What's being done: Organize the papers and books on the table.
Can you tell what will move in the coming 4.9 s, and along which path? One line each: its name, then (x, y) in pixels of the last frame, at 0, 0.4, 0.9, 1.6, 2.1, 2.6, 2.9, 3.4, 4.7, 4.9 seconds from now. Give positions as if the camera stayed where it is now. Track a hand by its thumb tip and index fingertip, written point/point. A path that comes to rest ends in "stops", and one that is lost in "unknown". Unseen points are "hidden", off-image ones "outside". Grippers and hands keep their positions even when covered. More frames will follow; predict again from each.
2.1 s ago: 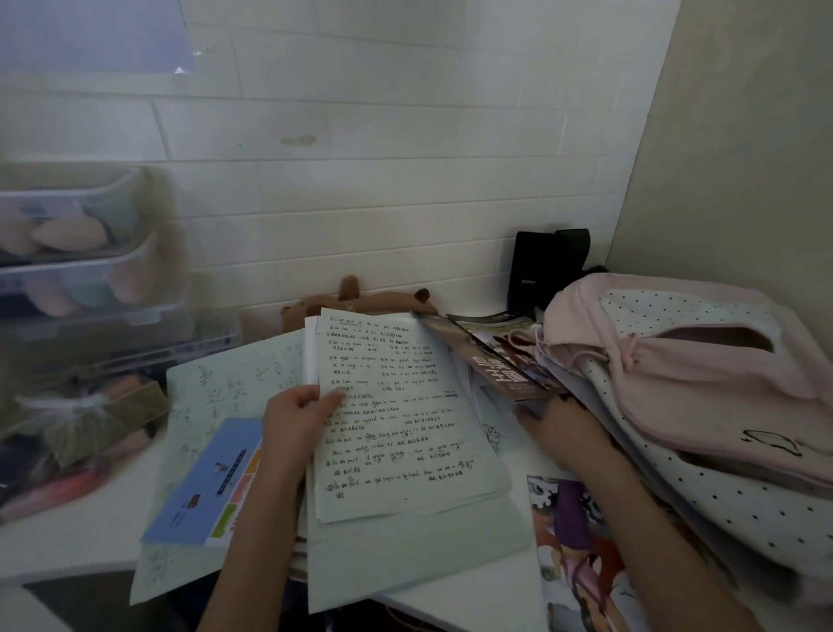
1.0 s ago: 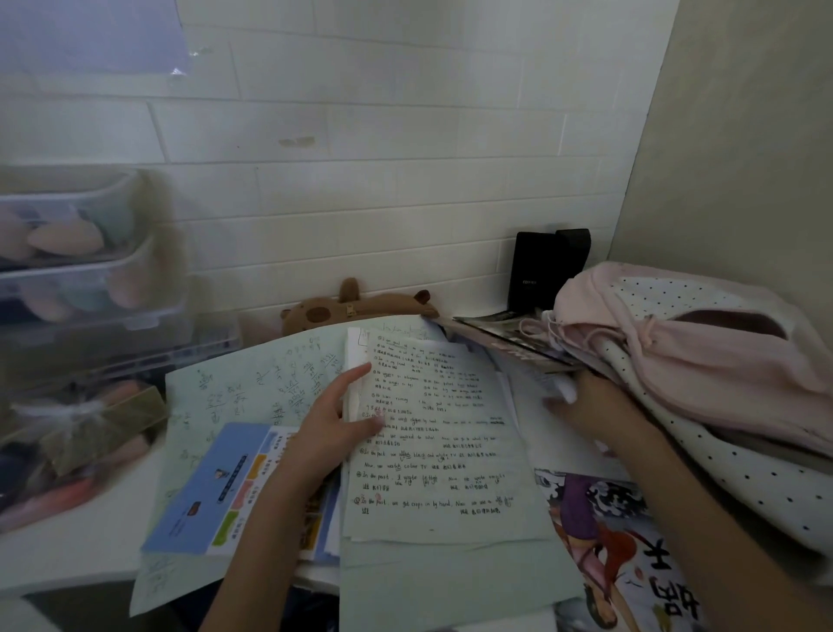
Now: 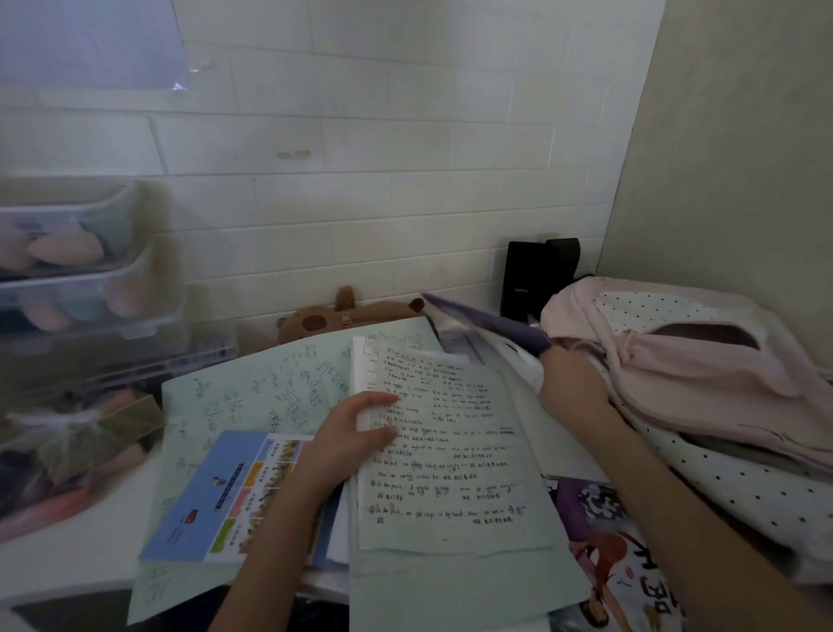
white worksheet with diagrams: (521, 371) (498, 403) (413, 440) (386, 435) (365, 416) (360, 352) (456, 255) (452, 360) (426, 457) (416, 453)
white printed text sheets: hidden (570, 504) (461, 561) (439, 519) stops
brown animal magazines: (488, 323) (482, 329) (472, 340) stops
left hand: (401, 421)/(400, 395) (401, 411)/(401, 392) (396, 415)/(399, 404) (347, 435)/(344, 415) (328, 343)/(312, 382) (290, 256)/(294, 281) (375, 314)/(374, 328) (416, 338)/(422, 329) (404, 408)/(372, 346) (449, 437)/(429, 384)
right hand: (552, 375)/(544, 366) (488, 378)/(477, 355) (369, 510)/(387, 420) (440, 465)/(446, 399) (379, 520)/(391, 412) (477, 368)/(460, 310) (552, 319)/(551, 271) (514, 416)/(514, 375) (468, 463)/(473, 406) (449, 457)/(456, 409)

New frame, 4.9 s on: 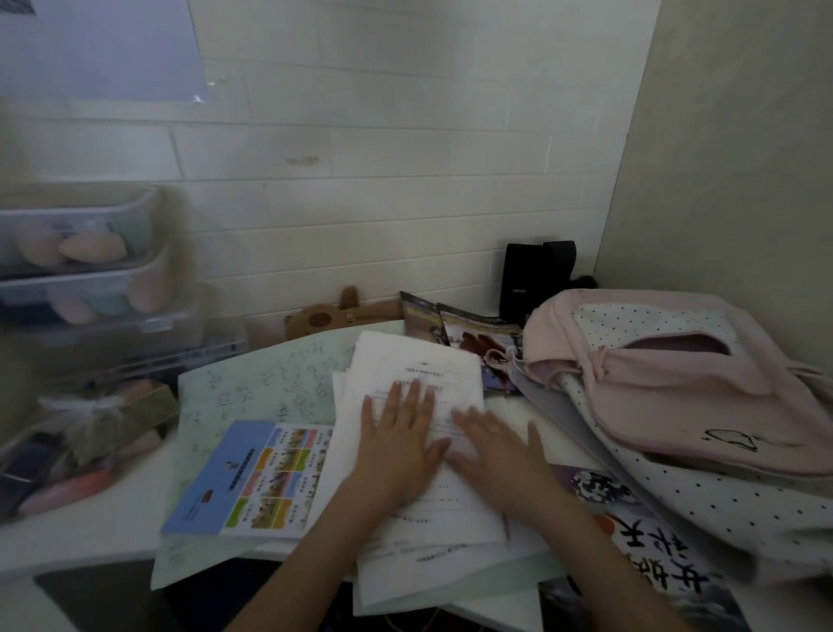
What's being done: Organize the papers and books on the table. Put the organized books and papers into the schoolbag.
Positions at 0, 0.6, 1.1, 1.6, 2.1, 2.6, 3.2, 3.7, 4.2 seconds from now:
pink polka-dot backpack: (681, 404) (699, 406) (646, 374) (627, 352) (653, 265) (602, 209) (617, 194) (573, 191) (549, 236)
white worksheet with diagrams: (414, 437) (305, 452) stops
left hand: (447, 427)/(428, 378) (579, 454)/(577, 436) (609, 491)/(600, 394) (675, 488)/(651, 436) (644, 255)/(585, 270) (565, 79)/(552, 81) (634, 8)/(602, 26) (566, 208)/(581, 146) (538, 320)/(542, 280)
right hand: (446, 445)/(454, 401) (600, 423)/(607, 368) (583, 285)/(567, 235) (561, 268)/(540, 260) (606, 172)/(593, 147) (683, 127)/(669, 112) (658, 186)/(678, 189) (630, 185)/(630, 190) (573, 277)/(594, 252)

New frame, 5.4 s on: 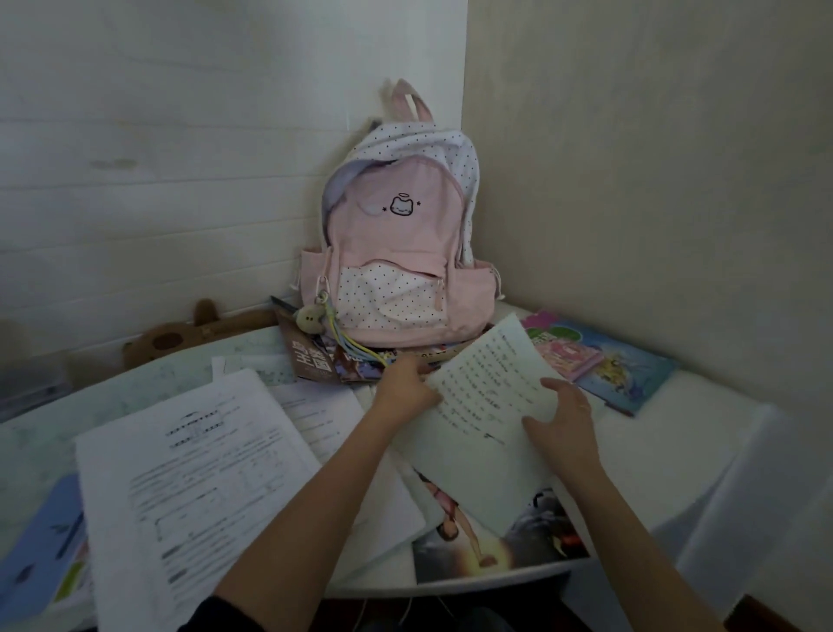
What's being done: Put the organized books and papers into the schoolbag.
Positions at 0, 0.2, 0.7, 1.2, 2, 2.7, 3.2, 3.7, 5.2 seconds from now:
white worksheet with diagrams: (195, 489) (195, 489) (195, 489) (195, 489) (195, 489) (195, 489) (217, 531) (284, 607) (333, 487)
white printed text sheets: (351, 450) (351, 450) (351, 450) (351, 450) (351, 450) (351, 450) (351, 450) (351, 450) (276, 522)
folded green handwritten sheet: (488, 417) (467, 394) (439, 364) (417, 398) (394, 412) (416, 418) (394, 395) (230, 467) (389, 439)
left hand: (441, 398)/(432, 375) (413, 369)/(416, 374) (373, 357)/(370, 367) (381, 464)/(385, 410) (268, 396)/(293, 392) (362, 443)/(369, 449) (148, 469)/(82, 460) (128, 409)/(141, 394) (217, 440)/(173, 431)
right hand: (526, 416)/(540, 379) (530, 404)/(554, 371) (481, 388)/(482, 394) (438, 383)/(444, 385) (460, 383)/(455, 393) (469, 365)/(445, 390) (443, 387)/(435, 385) (304, 436)/(299, 412) (438, 429)/(436, 408)

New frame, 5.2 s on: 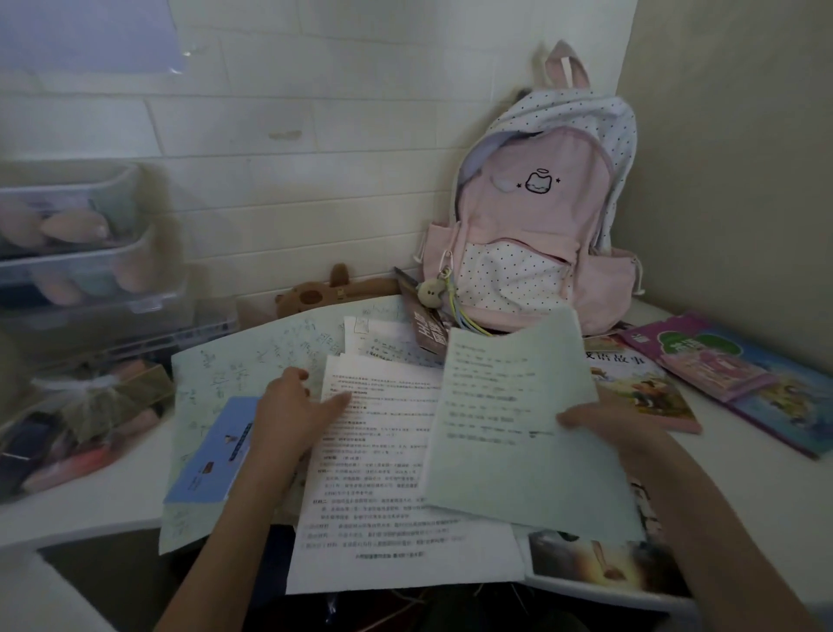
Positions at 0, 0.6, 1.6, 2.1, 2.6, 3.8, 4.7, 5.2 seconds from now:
green sheet with dense handwriting: hidden hidden (280, 409) (438, 383) (481, 401) hidden hidden hidden
white printed text sheets: (384, 476) (366, 423) (379, 335) (543, 404) (604, 419) (602, 427) (679, 322) (648, 340)
folded green handwritten sheet: (521, 424) (563, 433) (563, 433) (563, 433) hidden hidden (722, 207) (714, 208)
left hand: (348, 391)/(313, 376) (327, 345)/(329, 354) (287, 294)/(320, 304) (455, 350)/(456, 351) (508, 411)/(484, 364) (556, 389)/(510, 347) (589, 312)/(584, 281) (571, 374)/(571, 351)
right hand: (558, 424)/(556, 401) (516, 393)/(541, 345) (429, 354)/(428, 352) (573, 385)/(576, 386) (638, 418)/(662, 403) (646, 410)/(669, 395) (665, 333)/(650, 310) (643, 369)/(635, 359)

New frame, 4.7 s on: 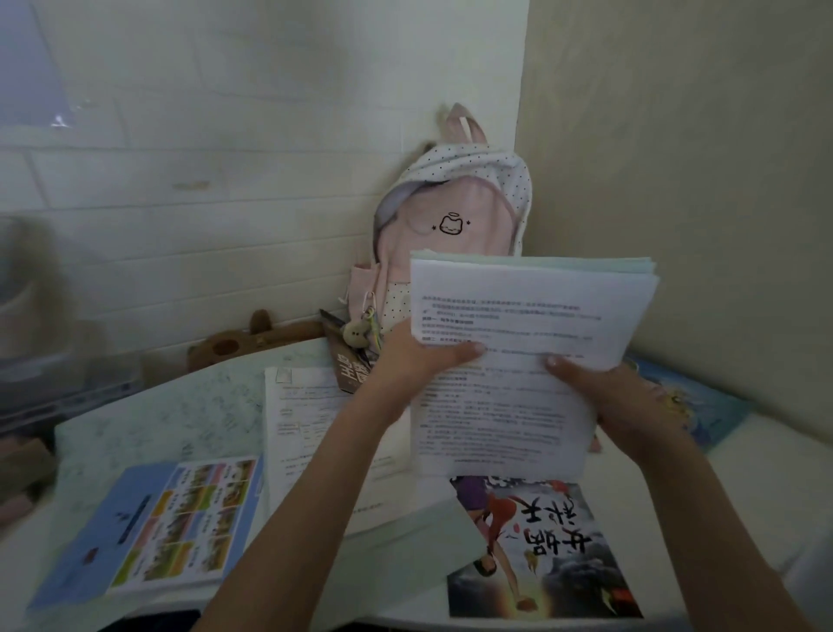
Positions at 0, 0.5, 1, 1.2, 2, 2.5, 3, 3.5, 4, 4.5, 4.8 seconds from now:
white printed text sheets: (518, 365) (515, 378) (525, 469) (518, 471) (518, 471) (518, 471) (518, 471) (518, 471) hidden hidden hidden
white worksheet with handwritten answers: (312, 430) (312, 430) (312, 430) (340, 458) (288, 447) (226, 420) (280, 376) (506, 495) stops
green sheets with handwritten English sentences: (397, 560) (397, 560) (397, 560) (397, 560) (397, 560) (397, 560) (397, 560) (334, 499) (316, 517) (296, 542) (274, 540)
left hand: (482, 349)/(475, 321) (478, 407)/(477, 386) (415, 439)/(400, 428) (309, 421)/(274, 389) (279, 420)/(296, 414) (259, 428)/(239, 357) (301, 342)/(299, 329) (401, 581)/(406, 454) (347, 501)/(330, 447) (260, 500)/(199, 442) (241, 517)/(240, 477)
right hand: (547, 364)/(540, 342) (539, 397)/(537, 387) (564, 448)/(590, 418) (583, 439)/(599, 405) (275, 550)/(298, 452) (350, 416)/(342, 417) (411, 369)/(450, 337) (564, 449)/(590, 393) (403, 492)/(402, 456) (366, 512)/(384, 453) (363, 520)/(407, 446)

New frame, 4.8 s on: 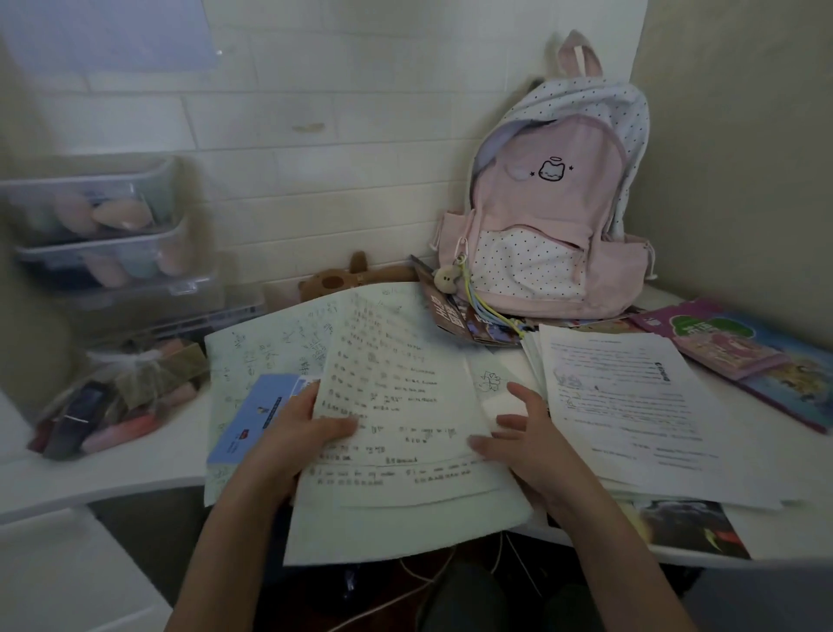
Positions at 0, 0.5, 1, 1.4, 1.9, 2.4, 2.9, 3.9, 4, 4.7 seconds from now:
green sheets with handwritten English sentences: (404, 430) (454, 261) (481, 304) (545, 303) (649, 417) (659, 342) (657, 303) (598, 432) (607, 424) (607, 424)
blue book: (260, 417) (260, 417) (260, 417) (260, 417) (260, 417) (260, 417) (260, 417) (260, 417) (317, 422) (292, 439)
large green scribbled sheet: (280, 345) (280, 345) (280, 345) (280, 345) (280, 345) (280, 345) (280, 345) (280, 345) (280, 345) (339, 364)
left hand: (360, 418)/(357, 387) (399, 319)/(395, 298) (444, 309)/(433, 292) (504, 318)/(477, 300) (568, 363)/(541, 371) (617, 326)/(603, 304) (630, 314)/(622, 292) (362, 350)/(332, 333) (322, 361)/(284, 356) (303, 364)/(273, 380)
right hand: (464, 436)/(502, 381) (500, 281)/(497, 263) (519, 294)/(522, 271) (609, 300)/(610, 290) (710, 404)/(721, 389) (720, 347)/(725, 335) (667, 318)/(676, 310) (559, 409)/(573, 372) (492, 377)/(506, 343) (447, 353)/(479, 338)

